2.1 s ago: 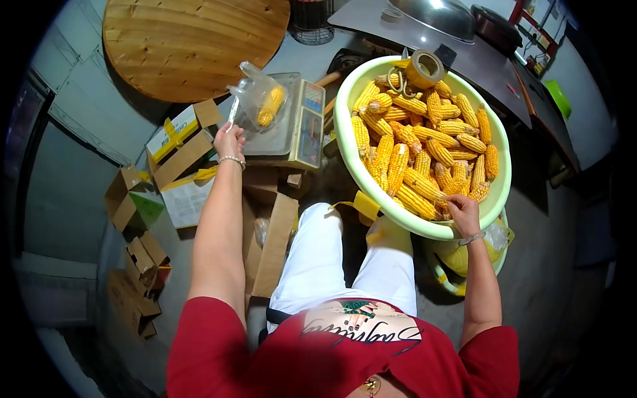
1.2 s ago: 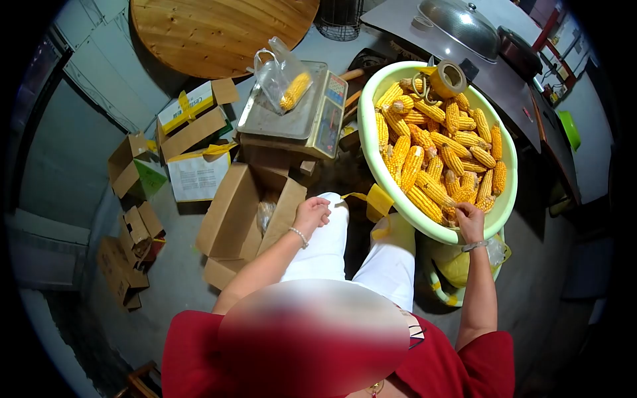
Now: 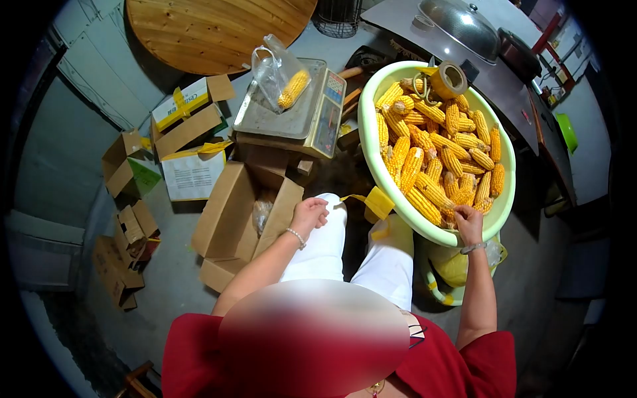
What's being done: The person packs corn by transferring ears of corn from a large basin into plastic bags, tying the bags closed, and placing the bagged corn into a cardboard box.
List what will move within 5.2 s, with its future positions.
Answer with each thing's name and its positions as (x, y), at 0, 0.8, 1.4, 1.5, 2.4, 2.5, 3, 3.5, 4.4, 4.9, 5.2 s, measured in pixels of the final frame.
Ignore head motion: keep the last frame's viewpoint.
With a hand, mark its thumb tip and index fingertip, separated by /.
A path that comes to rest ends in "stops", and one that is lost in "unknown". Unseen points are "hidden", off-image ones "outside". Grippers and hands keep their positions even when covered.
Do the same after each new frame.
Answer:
clear plastic bag holding an ear of corn: (285, 83) (285, 83) (288, 83) (288, 83) (293, 80) (294, 80) (306, 70) (424, 114) (441, 202) (436, 208) (432, 208)
left hand: (324, 208)/(327, 205) (290, 143)/(292, 140) (269, 63)/(267, 61) (270, 59)/(267, 58) (290, 50)/(282, 36) (297, 52)/(291, 36) (314, 18)/(313, 23) (466, 51)/(461, 53) (470, 184)/(471, 176) (477, 194)/(479, 187) (463, 187)/(474, 180)
right hand: (456, 214)/(455, 210) (459, 212)/(458, 210) (459, 212)/(457, 210) (459, 212)/(457, 210) (459, 214)/(457, 211) (459, 214)/(458, 211) (459, 213)/(458, 211) (461, 213)/(460, 209) (463, 189)/(457, 183) (451, 199)/(447, 195) (450, 193)/(439, 201)

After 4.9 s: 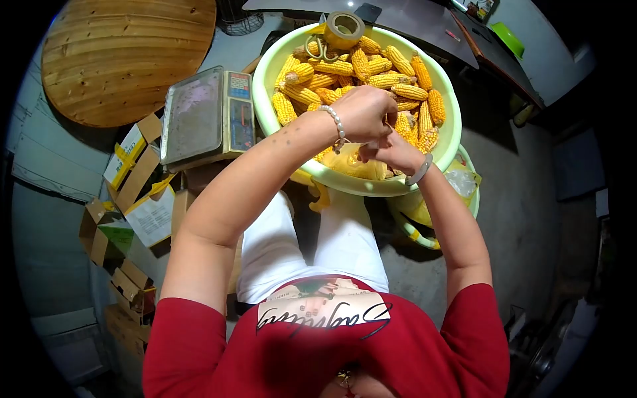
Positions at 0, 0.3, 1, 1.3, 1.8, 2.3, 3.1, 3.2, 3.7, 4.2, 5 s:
clear plastic bag holding an ear of corn: (356, 162) (352, 164) (358, 161) (355, 161) (350, 159) (349, 158) (360, 163) (357, 161) (226, 125) (179, 229) (218, 255)
left hand: (385, 131)/(387, 122) (365, 130)/(378, 117) (360, 145)/(362, 128) (350, 144)/(353, 144) (351, 136)/(359, 131) (332, 145)/(328, 147) (364, 150)/(359, 150) (367, 138)/(361, 140) (212, 78)/(224, 71) (163, 210)/(166, 208) (210, 245)/(212, 245)
right hand: (362, 148)/(358, 144) (359, 142)/(352, 154) (368, 127)/(359, 131) (363, 142)/(361, 137) (361, 133)/(360, 129) (366, 147)/(364, 143) (368, 135)/(366, 129) (382, 134)/(380, 127) (394, 149)/(392, 148) (391, 152)/(389, 150) (391, 155)/(389, 155)

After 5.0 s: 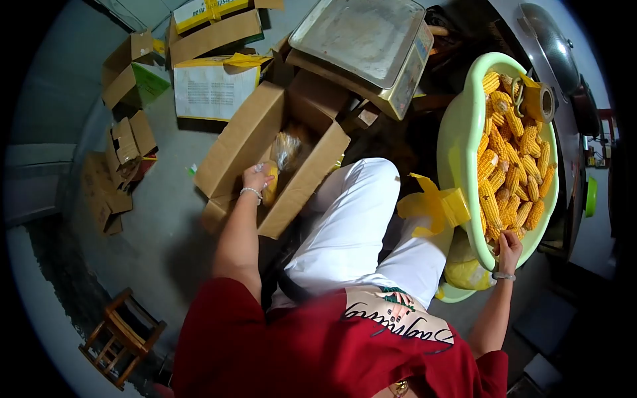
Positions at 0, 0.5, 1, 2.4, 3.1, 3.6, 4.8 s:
clear plastic bag holding an ear of corn: (268, 181) (273, 167) (276, 157) (278, 160) (280, 150) (279, 151) hidden
left hand: (266, 166)/(268, 165) (267, 160)/(267, 158) (277, 152)/(278, 153) (279, 179)/(279, 179) (295, 157)/(293, 162) (288, 161)/(288, 162) (377, 161)/(379, 161)
right hand: (502, 234)/(501, 233) (500, 234)/(499, 234) (498, 235)/(497, 235) (496, 238)/(494, 238) (496, 238)/(494, 237) (496, 236)/(494, 236) (514, 237)/(508, 245)

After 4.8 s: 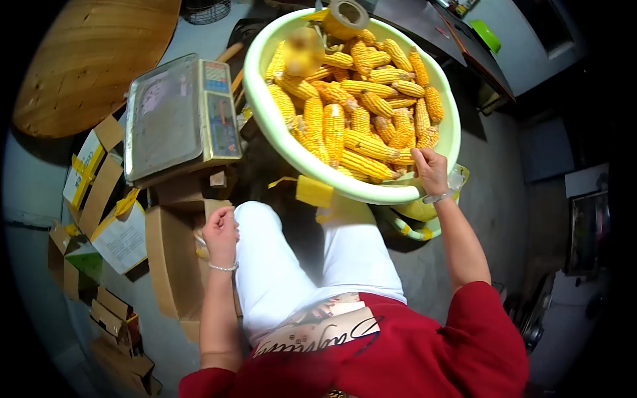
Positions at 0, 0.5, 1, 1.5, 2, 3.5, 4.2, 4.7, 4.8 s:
clear plastic bag: hidden hidden (453, 175) (452, 178) (453, 174) (510, 146) (388, 166) (392, 169) (392, 171)
left hand: (230, 214)/(233, 212) (281, 208)/(279, 206) (281, 205)/(279, 205) (280, 203)/(278, 203) (282, 202)/(279, 202) (386, 214)/(389, 178) (318, 148)/(319, 139) (382, 148)/(383, 144) (379, 147)/(381, 142)
right hand: (412, 151)/(413, 162) (439, 154)/(436, 151) (463, 181)/(464, 177) (460, 188)/(464, 186) (461, 178)/(463, 179) (517, 151)/(511, 134) (449, 164)/(441, 154) (404, 158)/(401, 143) (408, 153)/(404, 144)

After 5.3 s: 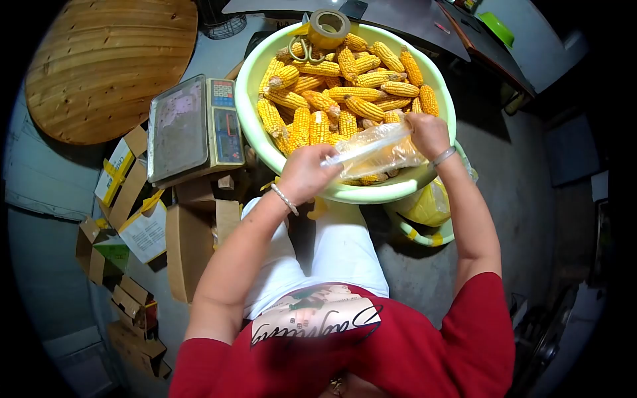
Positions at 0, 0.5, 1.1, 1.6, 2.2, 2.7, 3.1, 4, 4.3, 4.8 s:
clear plastic bag: (373, 151) (342, 107) (330, 130) (335, 128) (344, 130) (346, 134) (329, 134) (322, 126) (326, 128) (328, 128)
long yellow ear of corn: (348, 168) (348, 168) (348, 168) (341, 163) (396, 151) (398, 107) (327, 127) (318, 123) (324, 123) (325, 124)
left hand: (338, 163)/(332, 161) (284, 99)/(287, 109) (284, 113)/(283, 123) (289, 116)/(284, 125) (303, 117)/(304, 128) (315, 114)/(318, 126) (298, 112)/(301, 125) (286, 125)/(284, 121) (282, 122)/(279, 122) (285, 121)/(278, 123)
right hand: (414, 123)/(413, 125) (395, 87)/(395, 65) (359, 178)/(364, 165) (356, 173)/(355, 165) (429, 161)/(426, 152) (398, 135)/(384, 102) (349, 127)/(335, 113) (344, 124)/(341, 114) (366, 117)/(365, 108) (373, 122)/(383, 110)

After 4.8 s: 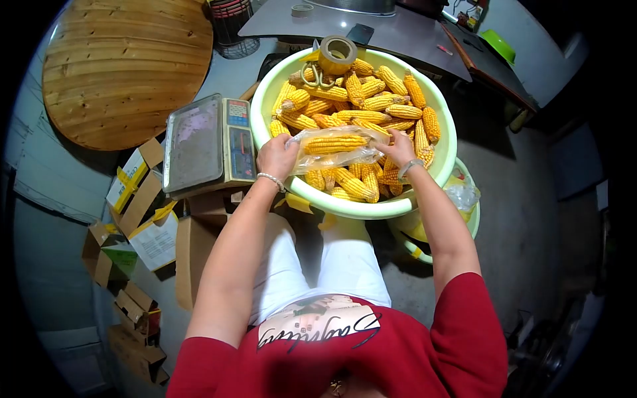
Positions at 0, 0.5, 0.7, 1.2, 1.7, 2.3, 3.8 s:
clear plastic bag: (335, 148) (344, 142) (344, 146) (345, 148) (345, 150) (347, 144) (217, 111)
long yellow ear of corn: (333, 145) (334, 148) (337, 164) (338, 168) (339, 168) (342, 162) (225, 134)
left hand: (297, 141)/(290, 143) (296, 144)/(291, 141) (293, 135)/(290, 133) (289, 121)/(285, 122) (301, 103)/(307, 108) (344, 98)/(341, 96) (168, 41)/(183, 39)
right hand: (377, 143)/(387, 132) (396, 118)/(396, 125) (404, 114)/(402, 115) (411, 117)/(407, 111) (407, 117)/(402, 104) (386, 95)/(376, 85) (371, 168)/(368, 161)

